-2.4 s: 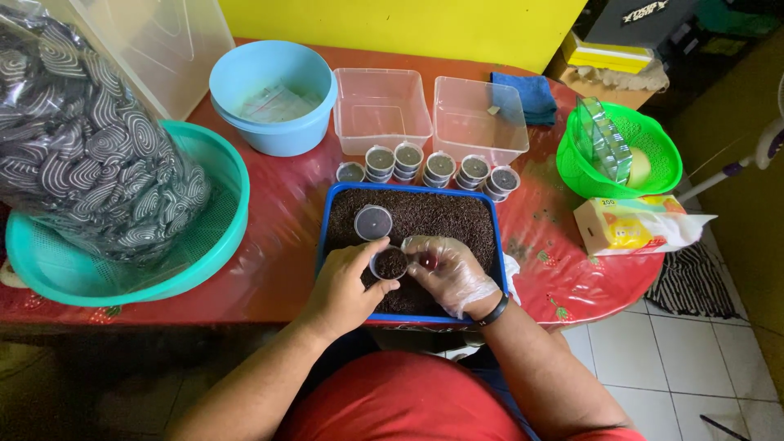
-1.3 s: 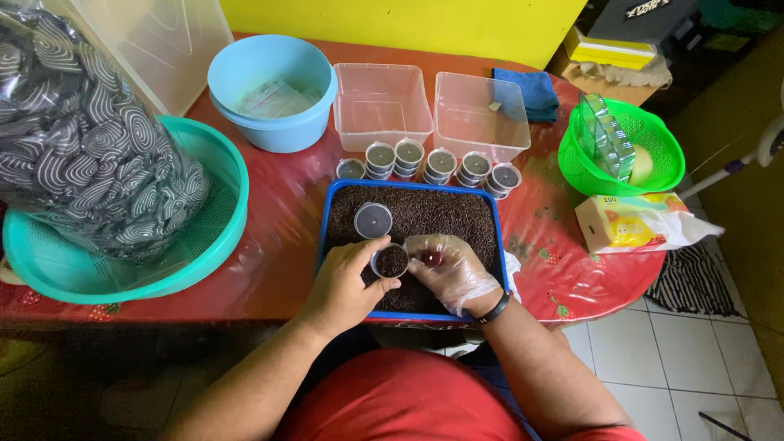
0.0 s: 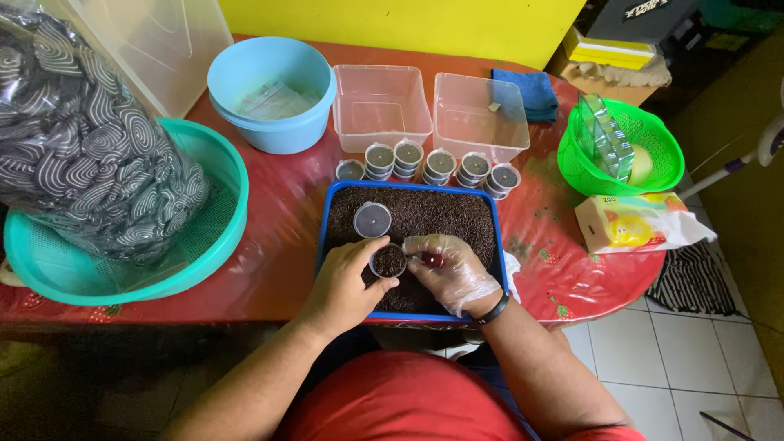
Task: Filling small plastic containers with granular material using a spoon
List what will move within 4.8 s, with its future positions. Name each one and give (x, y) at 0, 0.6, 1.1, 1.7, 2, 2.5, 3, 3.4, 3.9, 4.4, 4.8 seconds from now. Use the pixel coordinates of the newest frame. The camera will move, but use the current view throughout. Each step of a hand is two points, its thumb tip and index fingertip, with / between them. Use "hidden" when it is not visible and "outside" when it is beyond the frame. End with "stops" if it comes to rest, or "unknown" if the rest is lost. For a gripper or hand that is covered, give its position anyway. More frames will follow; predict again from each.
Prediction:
red plastic spoon: (431, 260) (431, 259) (431, 259) (431, 260) (431, 261) (430, 251) (437, 246) (435, 244) (425, 254) (441, 238) (442, 240)
right hand: (410, 266)/(406, 251) (409, 263)/(406, 248) (408, 264)/(405, 251) (409, 264)/(406, 249) (408, 264)/(406, 252) (427, 238)/(419, 241) (447, 225)/(437, 230) (472, 233)/(454, 237) (432, 233)/(427, 242) (466, 225)/(453, 228) (454, 218)/(456, 215)

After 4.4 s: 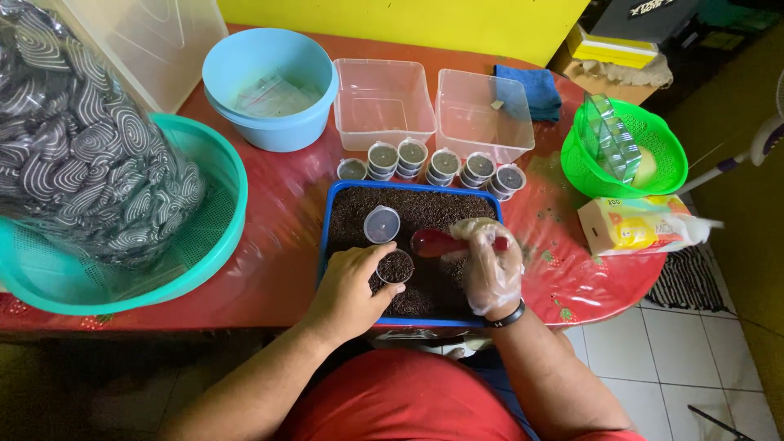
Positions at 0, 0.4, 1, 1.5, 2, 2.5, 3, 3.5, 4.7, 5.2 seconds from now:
red plastic spoon: (450, 244) (448, 244) (424, 259) (424, 259) (427, 260) (429, 262) (432, 261) (423, 259) (443, 251) (465, 240)
left hand: (399, 287)/(396, 245) (400, 288)/(397, 244) (398, 282)/(389, 238) (399, 284)/(384, 239) (398, 283)/(385, 240) (394, 280)/(381, 237) (393, 279)/(386, 236) (395, 275)/(385, 233) (412, 290)/(392, 240) (408, 291)/(395, 246)
right hand: (476, 231)/(462, 233) (461, 222)/(462, 219) (418, 267)/(410, 237) (417, 290)/(393, 254) (429, 279)/(406, 255) (437, 257)/(438, 252) (450, 262)/(455, 259) (433, 255)/(428, 251) (481, 274)/(477, 272) (505, 255)/(496, 259)

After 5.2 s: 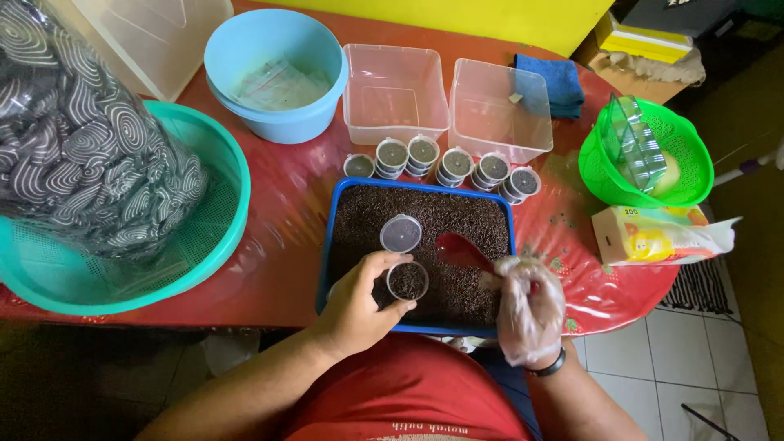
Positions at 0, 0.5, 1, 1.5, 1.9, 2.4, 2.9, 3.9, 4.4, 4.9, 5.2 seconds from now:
red plastic spoon: (473, 257) (447, 280) (466, 269) (458, 274) (446, 279) (462, 271) (451, 274) (443, 278) stops
right hand: (514, 276)/(504, 278) (468, 277)/(459, 275) (510, 276)/(496, 270) (473, 279)/(469, 277) (477, 268)/(467, 268) (502, 289)/(497, 281) (481, 275)/(479, 261) (413, 337)/(407, 278) (407, 338)/(399, 282) (404, 336)/(396, 274) (426, 313)/(430, 260)

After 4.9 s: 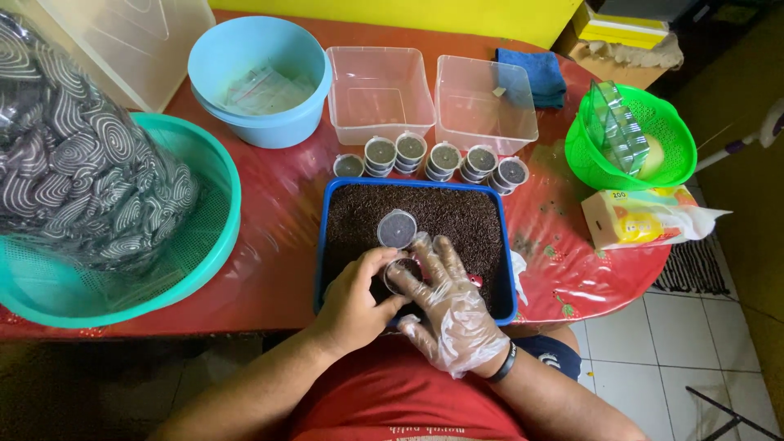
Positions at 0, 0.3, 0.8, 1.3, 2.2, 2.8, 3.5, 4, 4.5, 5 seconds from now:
right hand: (399, 327)/(388, 268) (420, 305)/(421, 252) (421, 319)/(407, 261) (416, 323)/(401, 265) (421, 307)/(416, 254) (430, 316)/(413, 273) (424, 317)/(406, 274) (422, 327)/(409, 279) (426, 324)/(412, 280) (428, 319)/(414, 283)

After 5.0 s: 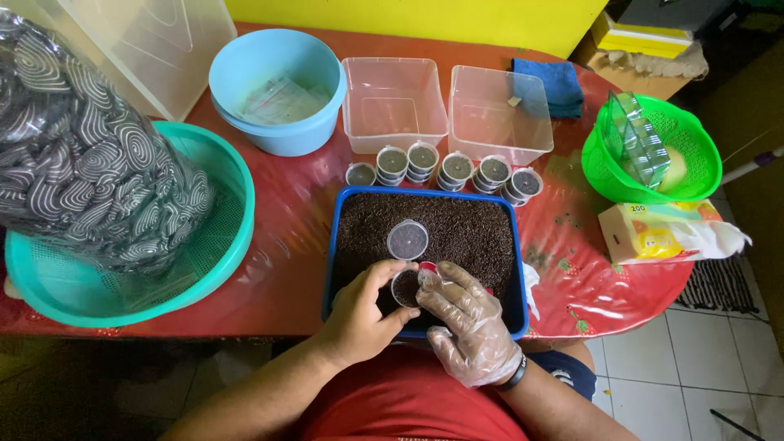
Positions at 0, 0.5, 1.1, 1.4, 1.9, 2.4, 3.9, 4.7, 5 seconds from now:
right hand: (435, 332)/(422, 294) (434, 327)/(422, 288) (431, 338)/(413, 291) (446, 313)/(440, 273) (425, 331)/(417, 278) (443, 314)/(439, 269) (433, 332)/(440, 267) (451, 315)/(449, 322) (443, 321)/(438, 325)

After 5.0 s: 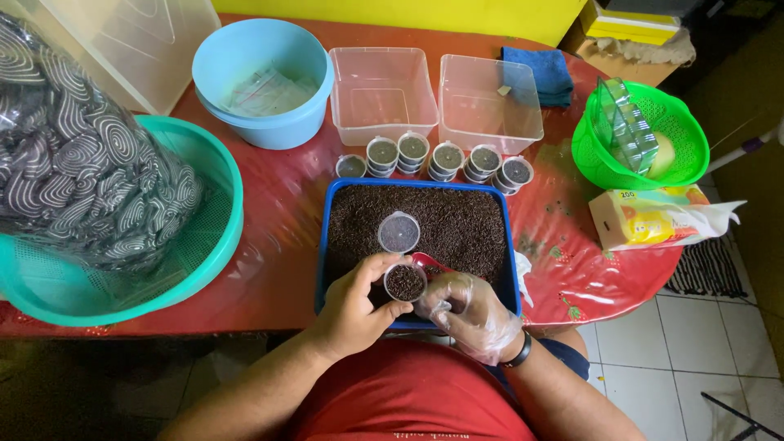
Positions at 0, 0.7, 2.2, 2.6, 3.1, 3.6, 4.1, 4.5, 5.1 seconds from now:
small clear plastic cup with hinged lid: (404, 283) (410, 286) (407, 287) (406, 286) (406, 286) (412, 291) (415, 298) (418, 299) (424, 314)
left hand: (412, 305)/(398, 258) (415, 308)/(400, 255) (414, 309)/(399, 256) (411, 309)/(397, 255) (412, 309)/(396, 255) (419, 315)/(404, 251) (418, 324)/(404, 283) (421, 313)/(410, 284) (418, 317)/(422, 304)
right hand: (433, 310)/(429, 314) (428, 325)/(411, 279) (423, 326)/(413, 273) (426, 333)/(410, 281) (447, 301)/(439, 263) (419, 309)/(421, 257) (416, 311)/(423, 300) (421, 305)/(419, 300) (420, 307)/(410, 299)

